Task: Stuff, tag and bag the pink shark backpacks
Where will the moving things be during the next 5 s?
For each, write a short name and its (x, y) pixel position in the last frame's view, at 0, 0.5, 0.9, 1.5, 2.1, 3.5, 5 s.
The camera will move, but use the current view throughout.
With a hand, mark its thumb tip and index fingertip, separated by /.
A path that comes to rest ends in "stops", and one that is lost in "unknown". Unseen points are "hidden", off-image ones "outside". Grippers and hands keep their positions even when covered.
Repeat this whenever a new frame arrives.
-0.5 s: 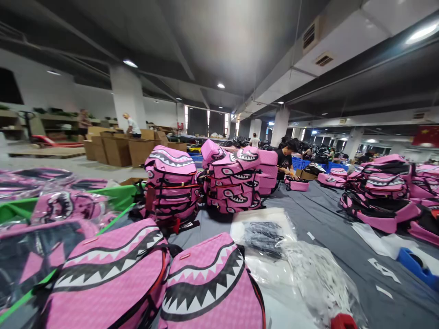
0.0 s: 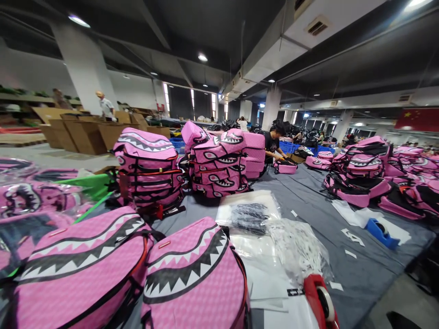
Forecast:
pink shark backpack: (195, 283) (186, 305) (190, 304) (194, 296) (197, 298) (185, 293) (155, 328)
right hand: (226, 321)/(225, 308) (240, 269)/(242, 274) (238, 263)/(237, 264) (251, 289)/(244, 283) (230, 225)/(232, 232) (232, 232)/(233, 234) (185, 251)/(185, 242)

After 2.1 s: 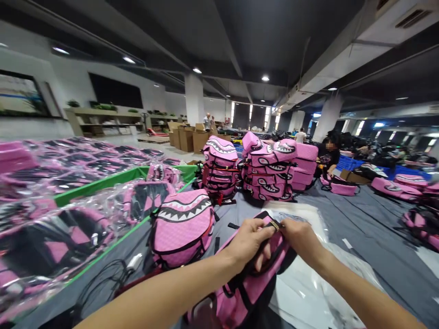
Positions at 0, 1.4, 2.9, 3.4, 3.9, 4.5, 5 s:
pink shark backpack: (250, 274) (243, 265) (224, 279) (229, 265) stops
translucent white wrapping sheet: outside outside outside outside outside (306, 317) (243, 282)
left hand: (281, 228)/(273, 238) (266, 220)/(260, 229) (238, 223)/(228, 228) unknown
right hand: (280, 226)/(281, 233) (282, 233)/(282, 236) (249, 232)/(249, 225) outside outside outside (268, 265)/(280, 269)

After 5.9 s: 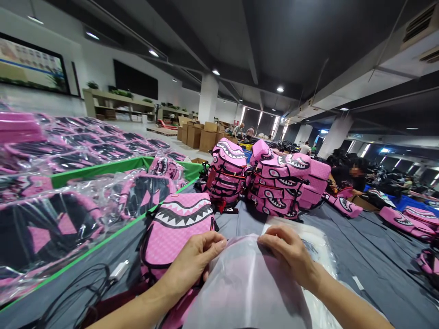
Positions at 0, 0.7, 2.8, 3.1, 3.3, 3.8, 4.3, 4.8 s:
pink shark backpack: (237, 292) (234, 297) hidden outside outside outside outside outside
translucent white wrapping sheet: (248, 285) (257, 291) hidden outside (256, 324) (259, 299) (260, 315) outside
left hand: (233, 240)/(228, 251) (262, 244)/(254, 258) unknown
right hand: (269, 240)/(258, 240) (259, 255)/(251, 252) unknown

